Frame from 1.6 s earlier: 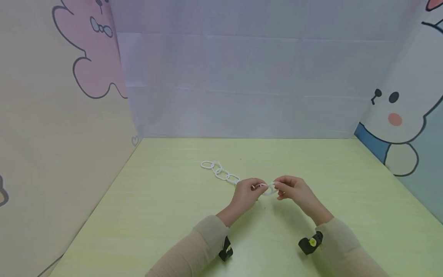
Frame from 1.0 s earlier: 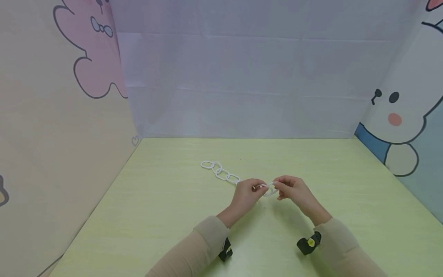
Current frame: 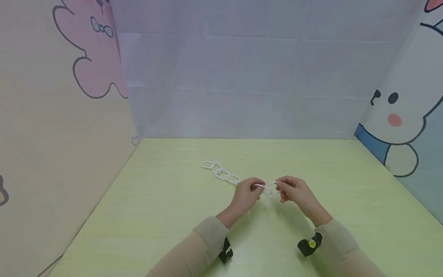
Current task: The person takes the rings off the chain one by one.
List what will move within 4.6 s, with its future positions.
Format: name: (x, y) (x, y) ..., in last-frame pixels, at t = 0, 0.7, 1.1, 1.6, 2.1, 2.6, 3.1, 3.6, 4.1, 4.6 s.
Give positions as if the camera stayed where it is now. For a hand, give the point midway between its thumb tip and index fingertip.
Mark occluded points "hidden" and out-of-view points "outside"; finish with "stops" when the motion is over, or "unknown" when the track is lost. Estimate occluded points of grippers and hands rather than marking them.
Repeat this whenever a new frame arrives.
white plastic ring: (274, 189) (277, 189) (278, 189) (281, 189) (285, 192) (289, 194) (291, 197) (292, 199) (293, 202) (294, 203)
right hand: (275, 183) (280, 183) (282, 184) (286, 184) (290, 186) (292, 187) (294, 190) (294, 194) (294, 198) (296, 200)

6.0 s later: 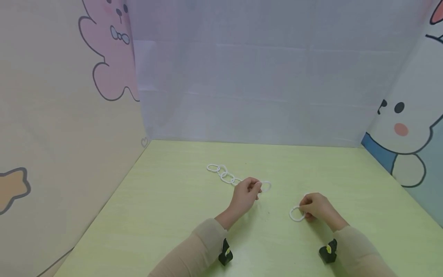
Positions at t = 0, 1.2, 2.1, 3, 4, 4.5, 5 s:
right hand: (300, 210) (302, 205) (297, 189) (287, 180) (277, 180) (272, 182) (269, 183)

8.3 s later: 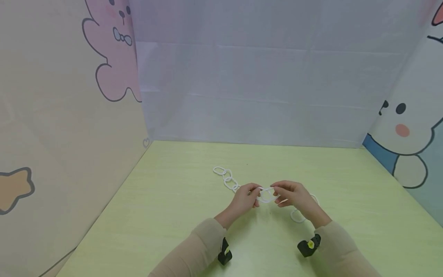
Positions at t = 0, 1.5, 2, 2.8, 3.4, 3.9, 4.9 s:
white plastic ring: (269, 193) (267, 195) (266, 195) (267, 195) (272, 194) (276, 193) (283, 197)
right hand: (272, 188) (267, 192) (267, 192) (267, 191) (274, 188) (278, 187) (286, 191)

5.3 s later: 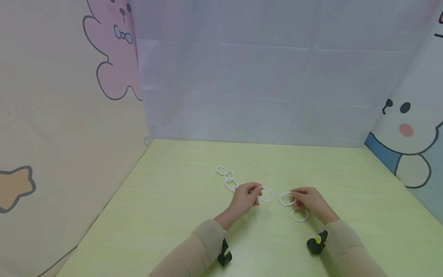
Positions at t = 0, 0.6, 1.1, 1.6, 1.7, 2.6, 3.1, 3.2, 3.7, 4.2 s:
right hand: (289, 193) (290, 198) (291, 199) (290, 195) (289, 194) (278, 189) (275, 189) (274, 189) (270, 191) (267, 192)

